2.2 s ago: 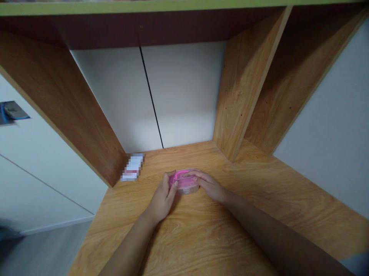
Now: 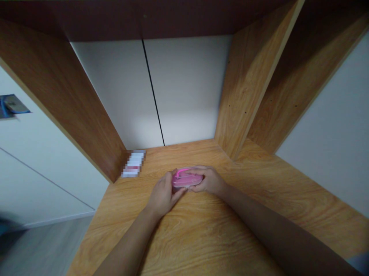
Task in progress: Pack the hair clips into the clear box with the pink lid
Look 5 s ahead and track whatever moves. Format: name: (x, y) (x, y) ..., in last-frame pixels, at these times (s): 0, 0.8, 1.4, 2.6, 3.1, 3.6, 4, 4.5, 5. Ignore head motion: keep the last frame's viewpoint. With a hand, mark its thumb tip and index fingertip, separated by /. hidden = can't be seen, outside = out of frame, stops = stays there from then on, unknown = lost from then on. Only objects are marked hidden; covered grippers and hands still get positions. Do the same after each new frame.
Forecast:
clear oval box with hinged lid: (187, 181) (185, 182) (185, 182) (184, 182) (185, 184) (183, 184) (184, 184) (182, 181) (189, 173)
pink oval insert tray: (187, 179) (185, 178) (185, 178) (184, 177) (184, 177) (182, 177) (184, 177) (182, 177) (189, 169)
left hand: (184, 188)/(178, 173) (183, 190)/(176, 169) (184, 192)/(175, 167) (186, 193)/(176, 168) (189, 197)/(177, 171) (187, 195)/(175, 171) (189, 197)/(176, 171) (186, 191)/(173, 171) (185, 189)/(172, 164)
right hand: (189, 190)/(185, 172) (191, 191)/(186, 170) (191, 191)/(185, 170) (190, 190)/(186, 183) (192, 191)/(187, 184) (190, 188)/(182, 183) (188, 193)/(185, 180) (184, 190)/(186, 175) (195, 179)/(190, 164)

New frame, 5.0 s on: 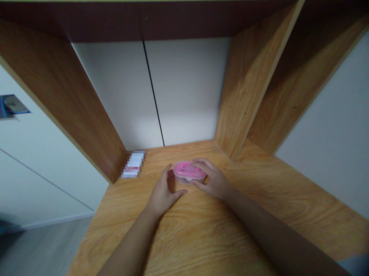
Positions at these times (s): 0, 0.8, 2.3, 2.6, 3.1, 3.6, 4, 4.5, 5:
clear oval box with hinged lid: (189, 174) (219, 156) (221, 158) (221, 158) (221, 158) (221, 158) (221, 158) (219, 156) (218, 156)
pink oval insert tray: (189, 170) (219, 152) (221, 154) (221, 154) (221, 154) (221, 154) (221, 154) (218, 153) (218, 152)
left hand: (184, 190)/(172, 165) (179, 187)/(170, 165) (180, 188)/(179, 176) stops
right hand: (195, 180)/(190, 165) (215, 157)/(223, 151) (189, 197)/(184, 178) (189, 198)/(184, 178) (189, 198)/(184, 178) (189, 197)/(184, 178) (191, 186)/(185, 170) (216, 157)/(216, 147) (216, 157)/(219, 147)

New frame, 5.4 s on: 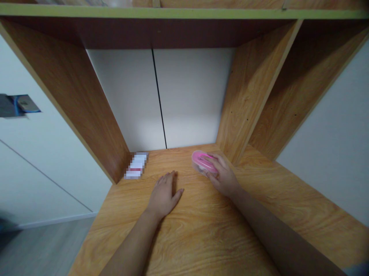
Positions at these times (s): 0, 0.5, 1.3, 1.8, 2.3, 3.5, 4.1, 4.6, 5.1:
clear oval box with hinged lid: (204, 165) (187, 186) (180, 179) (184, 179) stops
pink oval insert tray: (204, 161) (187, 183) (180, 176) (184, 176) stops
left hand: (182, 189)/(177, 172) (189, 196)/(176, 166) (185, 187)/(173, 171) stops
right hand: (208, 170)/(204, 157) (196, 194)/(186, 182) (187, 186)/(188, 184) (188, 183)/(191, 182) (188, 184)/(191, 183) (190, 180)/(188, 185) (190, 180)/(188, 186) (191, 180)/(188, 182) (190, 180)/(190, 186)

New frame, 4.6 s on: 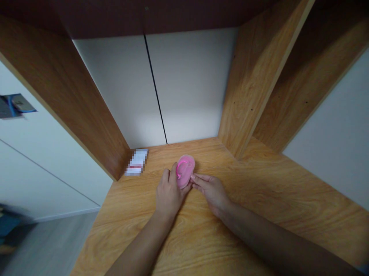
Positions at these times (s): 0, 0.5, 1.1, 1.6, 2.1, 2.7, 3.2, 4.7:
left hand: (189, 181)/(177, 164) (188, 183)/(177, 165) (188, 184)/(177, 165) (184, 187)/(173, 164) (186, 189)/(173, 162) (186, 191)/(174, 163) (188, 190)/(167, 159) (187, 191)/(181, 169)
right hand: (191, 176)/(188, 177) (189, 176)/(190, 182) (190, 174)/(191, 183) (198, 180)/(193, 184) (199, 182)/(191, 180) (198, 186)/(194, 185) (199, 177)/(193, 161) (193, 186)/(192, 164)

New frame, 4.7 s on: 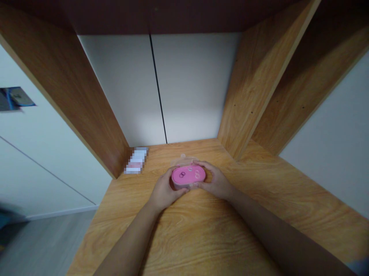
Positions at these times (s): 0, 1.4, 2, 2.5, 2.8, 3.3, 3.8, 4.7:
pink oval insert tray: (189, 175) (218, 160) (218, 160) (217, 160) (218, 159) (216, 160) (223, 155) (219, 154)
small black hair ties: (182, 175) (213, 159) (212, 161) (210, 164) stops
small pale hair ties: (197, 174) hidden hidden hidden hidden hidden (219, 168) (219, 168)
right hand: (193, 185)/(193, 164) (226, 155)/(224, 151) (227, 154)/(226, 150) (225, 158)/(221, 150) (224, 161)/(217, 153) (220, 162)/(215, 158) (226, 155)/(224, 150) unknown

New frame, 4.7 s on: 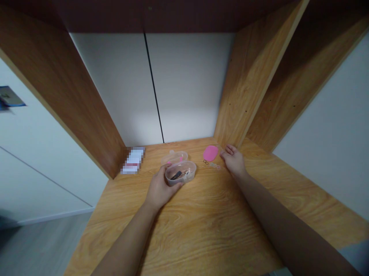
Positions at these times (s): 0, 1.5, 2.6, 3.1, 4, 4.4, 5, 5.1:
clear oval box with hinged lid: (180, 172) (181, 173) (181, 173) (185, 176) (189, 178) stops
bunch of hair clips: (180, 175) (180, 175) (181, 175) (184, 176) (188, 178) (190, 182) (194, 195) (194, 195)
left hand: (180, 183)/(172, 164) (181, 183)/(173, 165) (181, 184)/(174, 165) (180, 183)/(178, 167) (188, 190)/(181, 166) (183, 187)/(181, 165) (181, 189)/(186, 169) (181, 189)/(186, 170)

